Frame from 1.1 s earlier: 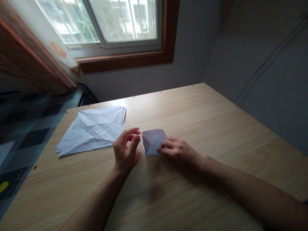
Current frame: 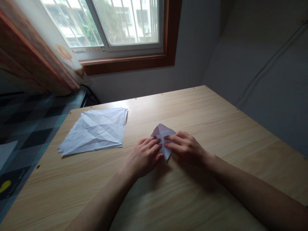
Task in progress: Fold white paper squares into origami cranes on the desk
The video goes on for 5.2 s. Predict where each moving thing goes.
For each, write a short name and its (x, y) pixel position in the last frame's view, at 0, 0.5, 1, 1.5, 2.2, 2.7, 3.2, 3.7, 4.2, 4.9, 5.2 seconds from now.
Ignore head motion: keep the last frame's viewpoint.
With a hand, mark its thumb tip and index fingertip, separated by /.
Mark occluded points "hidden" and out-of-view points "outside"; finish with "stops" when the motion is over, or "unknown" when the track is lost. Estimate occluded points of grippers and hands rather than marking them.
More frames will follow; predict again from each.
left hand: (162, 154)/(163, 148) (161, 157)/(165, 151) (160, 157)/(166, 154) (164, 162)/(170, 153) (163, 157)/(157, 150) (165, 161)/(163, 151) (165, 164)/(164, 150) (160, 154)/(159, 150) (154, 154)/(158, 146) (151, 148)/(154, 151) (158, 152)/(159, 156)
right hand: (170, 147)/(164, 147) (171, 143)/(171, 145) (170, 138)/(172, 119) (168, 137)/(172, 140) (173, 145)/(167, 146) (167, 150)/(164, 144) (164, 148)/(161, 132) (173, 138)/(168, 136) (167, 147)/(166, 147) (167, 147)/(168, 146) (164, 151)/(165, 150)

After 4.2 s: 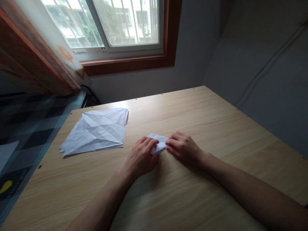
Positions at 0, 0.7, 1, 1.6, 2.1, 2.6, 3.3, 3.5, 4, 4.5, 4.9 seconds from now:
folded white paper crane: (159, 143) (159, 143) (160, 143) (164, 146) (166, 152) (166, 154) (164, 151) (164, 152) (162, 153) (162, 146) (163, 145)
left hand: (155, 154)/(159, 146) (152, 148)/(155, 151) (160, 152)/(160, 156) (162, 156)/(154, 157) (163, 160)/(158, 154) (158, 151)/(158, 154) (156, 148)/(152, 146) (157, 148)/(153, 145) (154, 147)/(157, 148) (150, 147)/(155, 146) (156, 146)/(155, 147)
right hand: (168, 147)/(167, 147) (168, 147)/(169, 146) (165, 151)/(166, 150) (172, 142)/(168, 142) (174, 147)/(167, 147) (170, 143)/(171, 147) (167, 148)/(168, 142) (169, 146)/(170, 145) (175, 147)/(170, 146) (175, 148)/(169, 152) (170, 141)/(168, 135)

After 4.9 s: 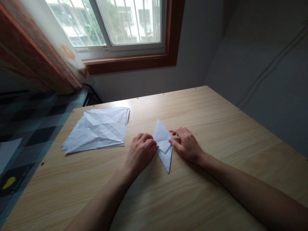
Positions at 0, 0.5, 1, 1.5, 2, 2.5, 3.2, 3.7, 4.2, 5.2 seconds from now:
left hand: (157, 146)/(156, 147) (155, 145)/(156, 142) (163, 152)/(157, 147) (151, 142)/(152, 140) (161, 152)/(161, 156) (160, 148)/(161, 147) (162, 156)/(167, 152) (163, 156)/(167, 150) (163, 155)/(168, 151) (156, 146)/(156, 150)
right hand: (171, 141)/(169, 134) (172, 141)/(168, 141) (167, 151)/(168, 146) (168, 154)/(170, 149) (165, 152)/(171, 152) (167, 144)/(170, 146) (169, 140)/(167, 133) (171, 142)/(168, 145) (169, 145)/(166, 134) (169, 151)/(168, 155)

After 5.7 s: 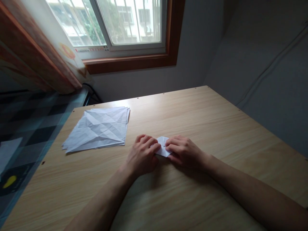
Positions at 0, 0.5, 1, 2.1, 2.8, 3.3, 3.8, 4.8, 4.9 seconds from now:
folded white paper crane: (163, 146) (164, 145) (164, 144) (164, 146) (163, 145) (164, 146) (162, 139) (161, 145) (162, 145)
left hand: (155, 155)/(159, 151) (162, 152)/(158, 157) (160, 148)/(159, 146) (161, 150)/(163, 149) (160, 150)/(164, 148) (162, 148)/(159, 146) (164, 144)/(157, 141) (160, 141)/(158, 144) (160, 141)/(155, 141)
right hand: (169, 155)/(168, 154) (169, 151)/(174, 153) (168, 148)/(170, 148) (167, 143)/(164, 144) (167, 147)/(167, 149) (168, 146)/(166, 138) (166, 139)/(167, 139) (165, 139)/(167, 142) (168, 137)/(167, 141)

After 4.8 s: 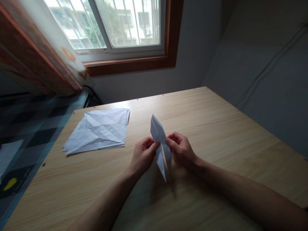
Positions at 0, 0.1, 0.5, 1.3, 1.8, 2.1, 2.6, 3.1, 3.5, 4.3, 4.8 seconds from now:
folded white paper crane: (161, 146) (162, 146) (161, 143) (160, 147) (162, 143) (161, 141) (160, 143) (155, 145) (154, 145) (155, 149) (160, 150)
left hand: (160, 142)/(158, 145) (160, 142)/(155, 142) (161, 143)/(153, 140) (160, 142)/(157, 149) (161, 144)/(161, 148) (158, 143)/(162, 148) (162, 144)/(163, 141) (155, 142)/(154, 141) (154, 139)/(151, 138) (155, 139)/(147, 139) (153, 151)/(156, 140)
right hand: (165, 140)/(167, 143) (167, 138)/(167, 142) (167, 140)/(166, 138) (162, 149)/(164, 149) (165, 150)/(164, 147) (163, 153)/(159, 145) (165, 146)/(165, 140) (158, 153)/(161, 154) (158, 155)/(160, 148) (164, 149)/(157, 140) (168, 149)/(161, 142)

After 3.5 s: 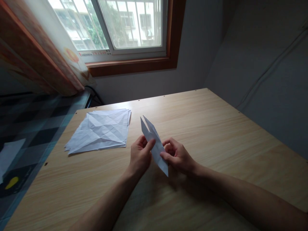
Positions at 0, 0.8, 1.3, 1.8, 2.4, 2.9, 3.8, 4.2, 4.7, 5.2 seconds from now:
folded white paper crane: (155, 146) (156, 150) (161, 151) (163, 151) (163, 144) (163, 145) (165, 148) (164, 149) (160, 150) (160, 150)
left hand: (156, 140)/(153, 139) (156, 140)/(148, 140) (155, 152)/(158, 141) (162, 150)/(158, 143) (163, 148)/(157, 148) (165, 148)/(162, 145) (164, 147)/(156, 147) (165, 146)/(159, 152) (155, 141)/(158, 144) (160, 143)/(156, 139)
right hand: (159, 156)/(161, 149) (165, 150)/(158, 141) (170, 150)/(163, 143) (169, 151)/(165, 144) (165, 147)/(168, 147) (165, 147)/(168, 137) (165, 145)/(167, 136) (165, 148)/(170, 147) (168, 151)/(163, 139) (164, 155)/(160, 154)

